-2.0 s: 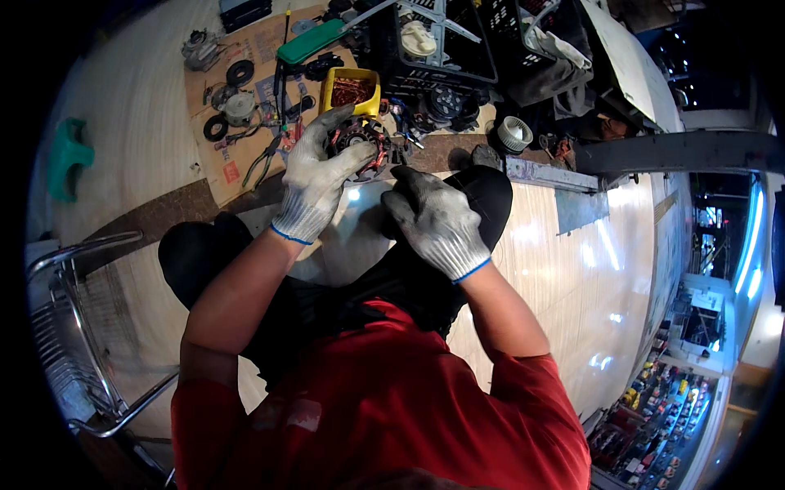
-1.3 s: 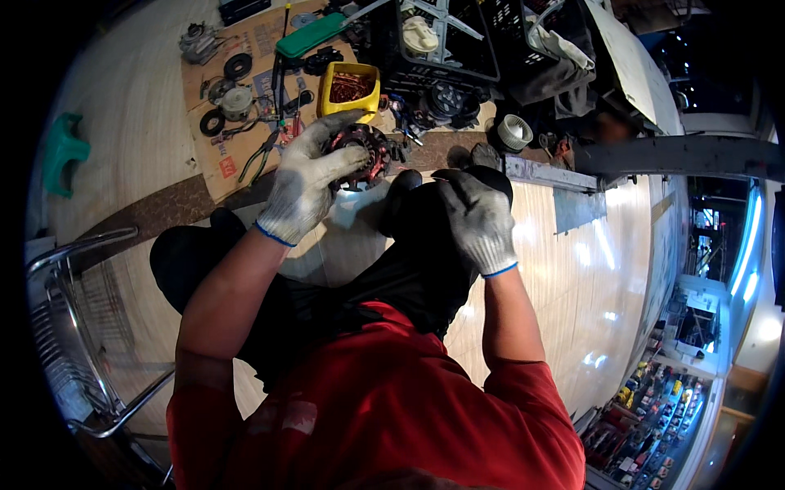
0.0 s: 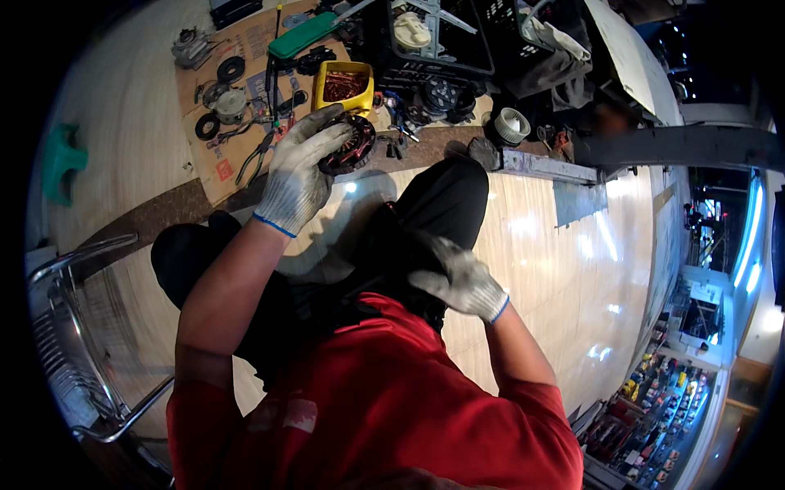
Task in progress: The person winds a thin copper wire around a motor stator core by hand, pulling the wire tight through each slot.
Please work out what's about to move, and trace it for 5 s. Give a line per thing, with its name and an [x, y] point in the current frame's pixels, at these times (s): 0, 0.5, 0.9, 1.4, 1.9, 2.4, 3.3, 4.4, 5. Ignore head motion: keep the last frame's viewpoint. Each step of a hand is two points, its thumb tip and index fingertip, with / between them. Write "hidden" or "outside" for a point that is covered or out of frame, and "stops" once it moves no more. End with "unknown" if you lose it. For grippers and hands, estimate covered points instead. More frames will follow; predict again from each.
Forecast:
motor stator with copper windings: [346, 143] [349, 149] [323, 140] [344, 159] [359, 167] [360, 178] [361, 165] [327, 158] [358, 170]
thin copper wire: [392, 211] [414, 206] [417, 226] [401, 248] [400, 219] [408, 178] [407, 238] [413, 234] [410, 255]
left hand: [335, 125]/[343, 109] [341, 134]/[344, 115] [311, 127]/[317, 115] [329, 144]/[335, 131] [356, 157]/[356, 130] [367, 176]/[365, 146] [355, 152]/[357, 131] [309, 144]/[320, 134] [351, 158]/[355, 135]
right hand: [414, 273]/[420, 235] [422, 227]/[420, 226] [552, 341]/[555, 343] [507, 408]/[513, 404] [475, 219]/[469, 202] [418, 182]/[414, 184] [454, 259]/[459, 227] [570, 357]/[570, 356] [509, 326]/[513, 317]

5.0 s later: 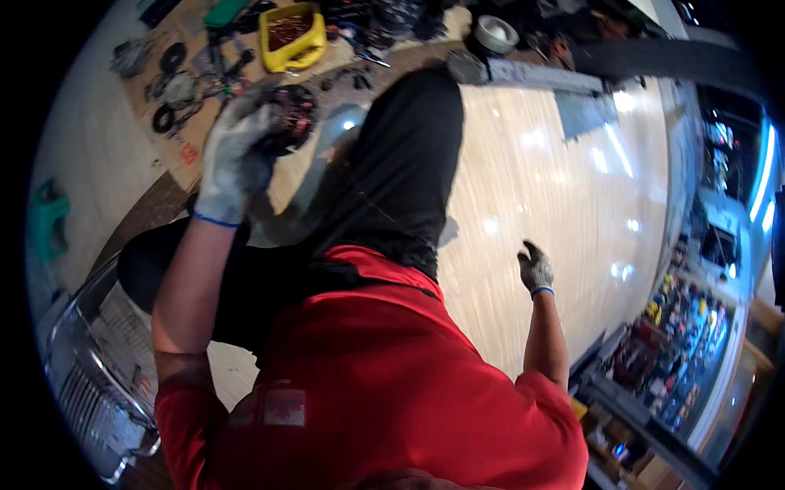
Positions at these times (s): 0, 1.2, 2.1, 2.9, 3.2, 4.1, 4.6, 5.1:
motor stator with copper windings: [286, 119] [268, 116] [273, 120] [265, 107] [258, 108] [259, 115] [285, 124] [289, 132]
thin copper wire: [372, 203] [356, 174] [327, 146] [317, 190] [370, 149] [384, 209] [337, 166] [350, 120]
left hand: [269, 110]/[277, 81] [265, 101]/[263, 82] [258, 109]/[268, 78] [264, 93]/[258, 75] [250, 120]/[248, 81] [222, 117]/[242, 94] [275, 118]/[284, 86] [298, 129]/[292, 88]
right hand: [522, 259]/[526, 248] [365, 195]/[374, 184] [340, 154]/[337, 146] [334, 223]/[340, 209] [406, 180]/[408, 168] [541, 363]/[540, 357] [403, 158]/[398, 125] [359, 119]/[359, 112]

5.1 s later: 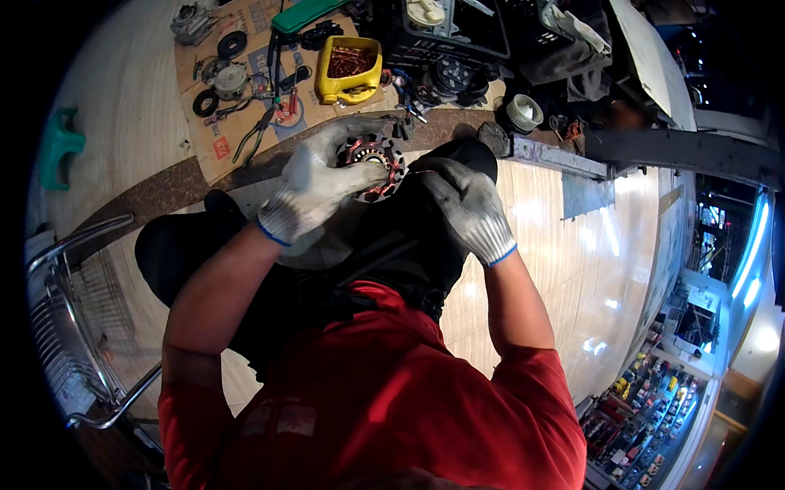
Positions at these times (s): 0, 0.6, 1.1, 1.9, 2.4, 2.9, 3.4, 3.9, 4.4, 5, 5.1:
motor stator with copper windings: [370, 168] [348, 140] [358, 148] [313, 118] [319, 127] [365, 154] [366, 166] [345, 140] [348, 142] [313, 117] [308, 118]
thin copper wire: [418, 173] [401, 206] [360, 182] [436, 206] [386, 250] [420, 226] [401, 172] [379, 220] [363, 193] [437, 190] [441, 190]
left hand: [383, 169]/[381, 130] [346, 120]/[344, 103] [359, 137]/[358, 108] [294, 104]/[305, 88] [302, 109]/[311, 95] [355, 141]/[365, 110] [369, 158]/[377, 132] [343, 121]/[339, 107] [342, 130]/[345, 106] [300, 102]/[310, 93] [288, 101]/[301, 93]
right hand: [429, 175]/[425, 168] [412, 234]/[420, 218] [364, 194]/[374, 183] [542, 304]/[544, 307] [537, 407]/[539, 410] [522, 252]/[523, 241] [417, 169]/[418, 168] [381, 237]/[394, 239] [364, 214]/[383, 176] [468, 228]/[474, 219] [507, 251]/[508, 246]

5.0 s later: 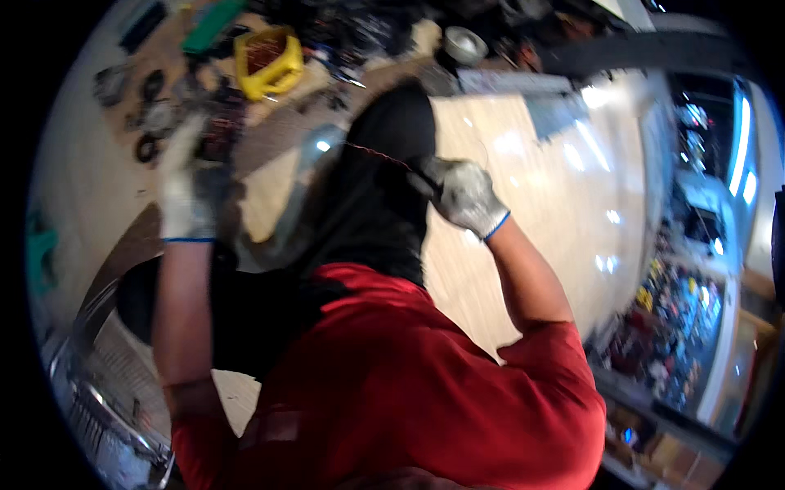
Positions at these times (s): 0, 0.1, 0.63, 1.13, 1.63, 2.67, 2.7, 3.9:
motor stator with copper windings: [216, 129] [213, 131] [230, 134] [254, 142] [249, 149] [243, 133] stops
thin copper wire: [370, 151] [381, 149] [369, 210] [333, 212] [293, 168] [286, 178] [280, 172] [365, 195]
left hand: [196, 122]/[206, 107] [186, 126]/[199, 111] [200, 123]/[206, 103] [232, 134]/[235, 106] [236, 136]/[238, 109] [228, 131]/[223, 105] [229, 135]/[223, 108] [222, 129]/[226, 115]
right hand: [415, 180]/[421, 169] [472, 191]/[472, 185] [545, 327]/[544, 326] [502, 244]/[504, 233] [300, 157]/[297, 171] [292, 198]/[303, 155] [277, 195]/[291, 155] [544, 321]/[540, 319]

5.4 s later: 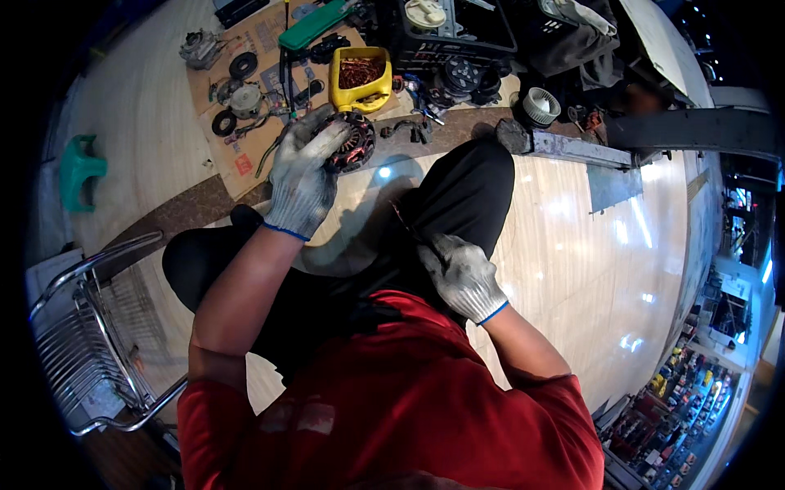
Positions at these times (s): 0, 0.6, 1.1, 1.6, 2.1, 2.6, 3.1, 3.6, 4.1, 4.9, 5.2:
motor stator with copper windings: [345, 141] [327, 131] [325, 131] [351, 146] [357, 151] [351, 150] [339, 138] [341, 142] [323, 131] [335, 148] [358, 151]
thin copper wire: [399, 213] [381, 186] [436, 211] [409, 233] [367, 187] [403, 190] [391, 210] [364, 192] [435, 200] [410, 218] [423, 214]
left hand: [332, 126]/[331, 110] [316, 116]/[318, 104] [306, 118]/[315, 103] [335, 130]/[342, 118] [339, 136]/[346, 115] [354, 138]/[342, 116] [325, 133]/[327, 109] [326, 125]/[328, 105] [304, 119]/[315, 108] [314, 136]/[321, 116] [341, 136]/[347, 113]
right hand: [421, 254]/[429, 236] [404, 209]/[397, 207] [587, 348]/[585, 346] [525, 368]/[533, 357] [381, 195]/[368, 200] [416, 209]/[416, 203] [393, 252]/[412, 206] [381, 189]/[372, 197] [534, 288]/[531, 281] [520, 420]/[525, 416] [537, 229]/[536, 217]

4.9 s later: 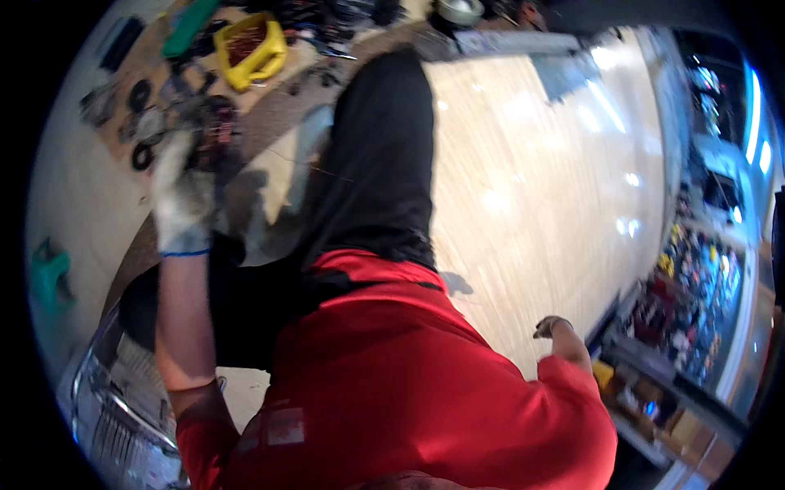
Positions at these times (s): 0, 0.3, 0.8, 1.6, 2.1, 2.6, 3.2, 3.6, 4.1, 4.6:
motor stator with copper windings: [213, 134] [227, 128] [230, 138] [212, 120] [193, 125] [170, 119] [189, 122] [217, 125] [227, 139] [212, 127]
thin copper wire: [321, 170] [323, 162] [283, 114] [274, 177] [307, 143] [398, 148] [378, 243] [350, 193] [272, 139] [285, 200]
left hand: [183, 135]/[190, 110] [198, 123]/[207, 95] [212, 131]/[220, 99] [198, 124]/[193, 100] [169, 124]/[172, 106] [153, 118]/[164, 98] [164, 116]/[182, 94] [189, 119]/[198, 100] [201, 137]/[214, 97] [191, 129]/[186, 113]
right hand: [533, 336]/[537, 330] [479, 133]/[475, 120] [288, 109]/[296, 110] [295, 188]/[303, 128] [317, 160]/[318, 160] [601, 239]/[606, 244] [588, 346]/[593, 356] [516, 255]/[521, 245] [275, 142]/[281, 161] [301, 222]/[310, 203]

